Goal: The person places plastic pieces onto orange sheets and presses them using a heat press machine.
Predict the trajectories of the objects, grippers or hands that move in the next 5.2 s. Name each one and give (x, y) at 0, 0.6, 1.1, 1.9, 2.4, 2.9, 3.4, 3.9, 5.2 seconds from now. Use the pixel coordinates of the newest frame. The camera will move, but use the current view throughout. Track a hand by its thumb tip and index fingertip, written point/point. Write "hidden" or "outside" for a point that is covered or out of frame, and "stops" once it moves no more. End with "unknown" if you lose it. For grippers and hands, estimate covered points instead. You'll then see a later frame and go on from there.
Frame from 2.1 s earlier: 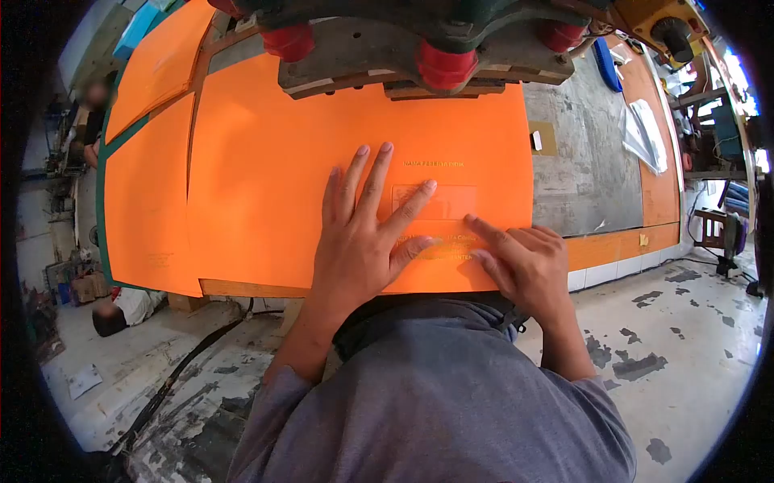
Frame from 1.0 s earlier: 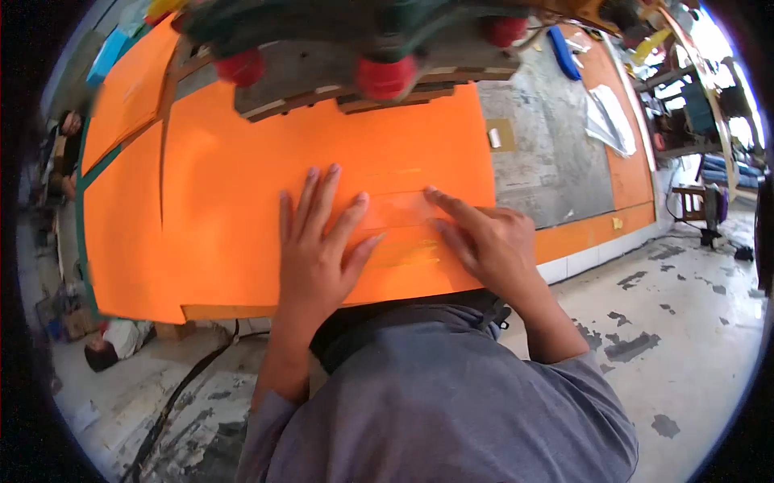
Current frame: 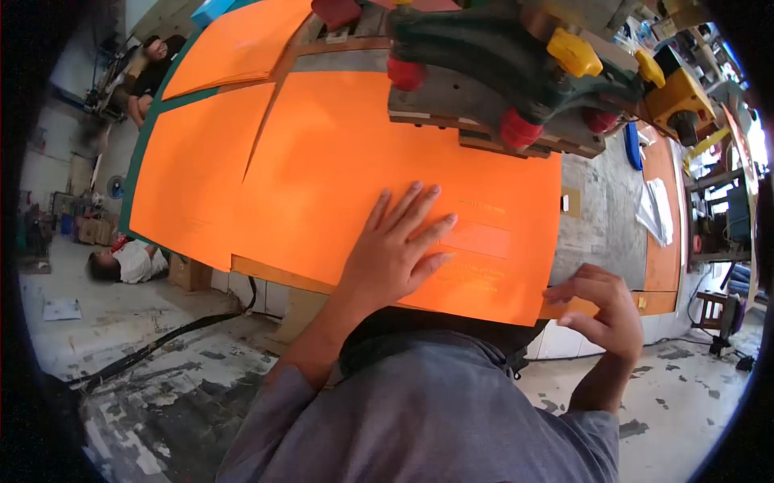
orange sheet with gold lettering: (397, 199) (397, 199) (397, 199) (397, 199) (397, 199) (397, 199) (397, 199) (397, 199) (346, 168)
clear plastic piece: (475, 238) (475, 238) (475, 238) (475, 238) (475, 238) (475, 238) (475, 238) (475, 238) (407, 211)
left hand: (444, 259)/(450, 217) (435, 247)/(439, 213) (438, 241)/(445, 210) (456, 255)/(457, 215) (501, 273)/(509, 229) (501, 277)/(504, 245) (492, 261)/(490, 236) (463, 268)/(474, 228) (215, 130)/(201, 146)
right hand: (552, 325)/(555, 297) (458, 293)/(485, 265) (595, 193)/(595, 204) (582, 135)/(589, 137) (582, 132)/(589, 136) (584, 133)/(588, 134) (585, 133)/(588, 130) (586, 137)/(591, 138) (585, 140)/(590, 137)

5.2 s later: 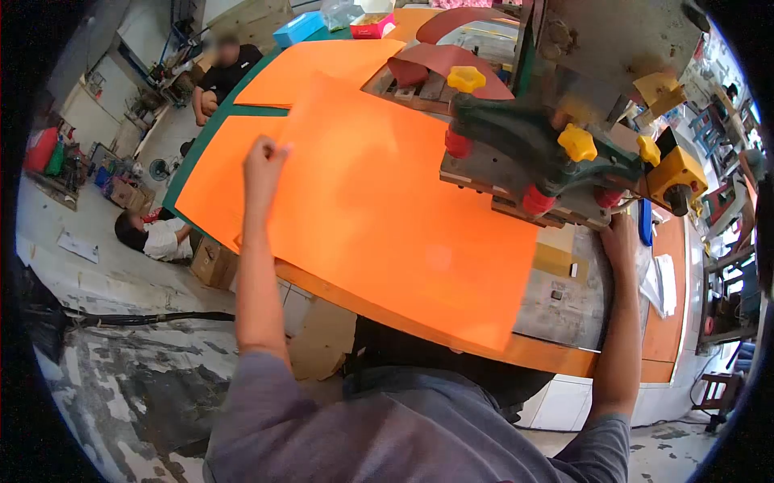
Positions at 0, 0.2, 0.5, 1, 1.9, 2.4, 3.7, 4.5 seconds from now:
orange sheet with gold lettering: (393, 211) (324, 152) (318, 162) (313, 154) (299, 119) (310, 92) (320, 77) (320, 77)
clear plastic piece: (438, 258) (369, 188) (322, 180) hidden hidden hidden hidden hidden
orange sheet with gold lettering: (218, 179) (218, 179) (218, 179) (218, 179) (218, 179) (218, 179) (218, 179) (269, 170)
left hand: (290, 149)/(274, 158) (222, 108)/(211, 111) (267, 150)/(256, 146) (284, 159)/(264, 149) (307, 149)/(280, 140) (326, 105)/(301, 97) (314, 184)/(293, 165) (241, 211)/(240, 199)

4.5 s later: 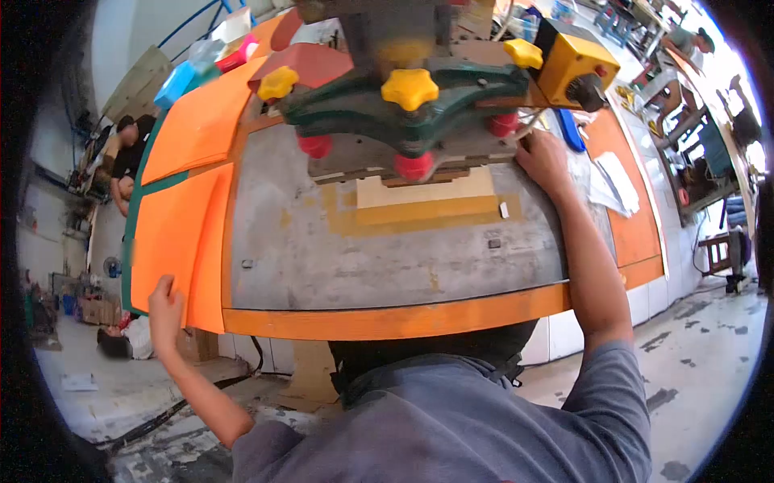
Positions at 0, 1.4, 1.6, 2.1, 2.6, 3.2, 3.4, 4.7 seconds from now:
orange sheet with gold lettering: (181, 242) (254, 234) (263, 242) (311, 242) (349, 245) (353, 208) (353, 195) (359, 195)
left hand: (178, 289)/(173, 278) (350, 257)/(351, 244) (380, 261)/(383, 251) (463, 312)/(467, 281) (346, 270)/(333, 221) (350, 207)/(339, 174) (351, 197)/(337, 176) (360, 187)/(337, 188)

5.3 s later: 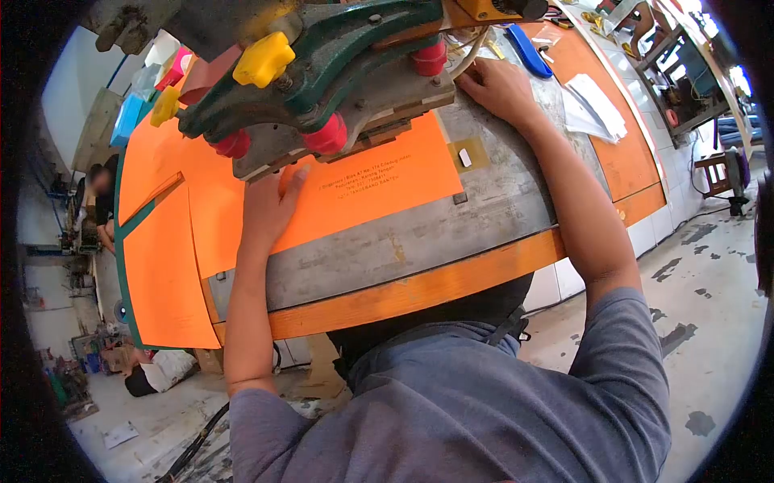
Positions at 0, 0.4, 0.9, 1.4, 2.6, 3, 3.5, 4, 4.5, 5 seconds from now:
orange sheet with gold lettering: (298, 178) (298, 178) (301, 176) (301, 176) (308, 178) (316, 173) stops
left hand: (306, 169)/(286, 181) (309, 168)/(292, 175) (309, 169)/(294, 171) (313, 167)/(293, 171) (299, 167)/(299, 169) (265, 176)/(265, 171) (271, 175)/(271, 172) (272, 176)/(271, 172) stops
right hand: (457, 75)/(469, 75) (458, 76)/(472, 77) (457, 77)/(471, 77) (456, 75)/(471, 76) (477, 78)/(480, 67) (460, 77)/(471, 73) stops

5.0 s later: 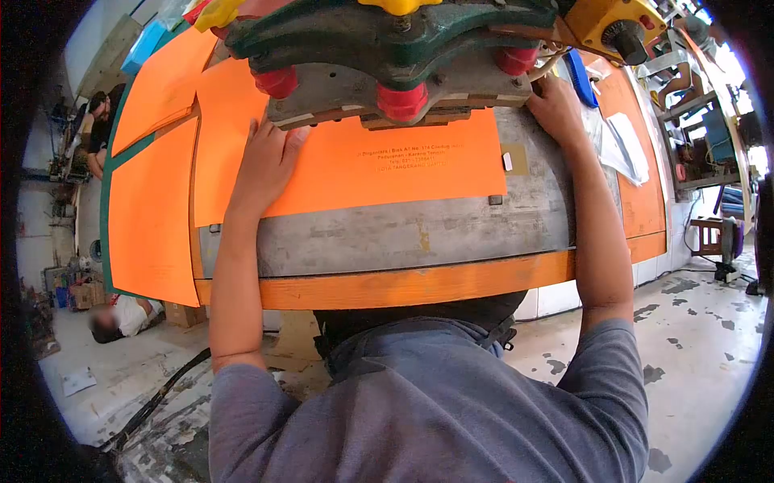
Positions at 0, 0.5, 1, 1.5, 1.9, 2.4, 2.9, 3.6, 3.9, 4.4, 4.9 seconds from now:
left hand: (301, 130)/(299, 120) (302, 130)/(299, 120) (300, 132)/(295, 127) (297, 138)/(288, 113) (296, 137)/(286, 104) (230, 137)/(220, 119) (111, 190)/(103, 186) (103, 194)/(94, 197) (113, 185)/(103, 186) (190, 141)/(186, 128) (221, 150)/(222, 137)
right hand: (515, 81)/(528, 81) (516, 81)/(526, 80) (517, 82)/(528, 84) (523, 89)/(526, 80) (526, 88)/(527, 77) (569, 146)/(584, 160) (455, 290)/(481, 308) (424, 295)/(440, 308) (423, 293)/(441, 307) (426, 291)/(447, 308) (424, 288)/(448, 305)

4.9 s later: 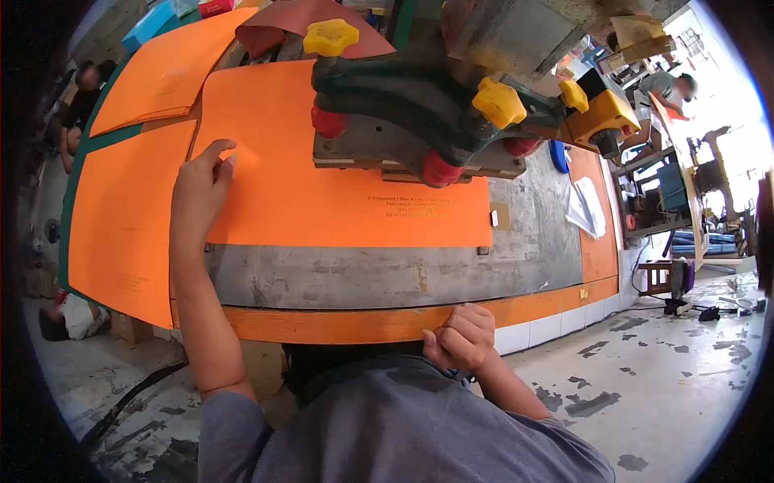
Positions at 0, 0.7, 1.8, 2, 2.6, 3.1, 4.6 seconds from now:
clear plastic piece: hidden hidden (612, 235) (614, 238) (495, 294) (434, 278) (437, 282)
left hand: (223, 164)/(225, 149) (229, 152)/(230, 149) (223, 149)/(225, 149) (228, 147)/(230, 147) (151, 136)/(172, 141) (432, 298)/(424, 258) (414, 291)/(410, 277)
right hand: (425, 325)/(446, 339) (580, 233)/(582, 239) (627, 222)/(623, 220) (632, 226)/(619, 233) (514, 273)/(510, 285) (471, 266)/(461, 262) (455, 295)/(456, 243)

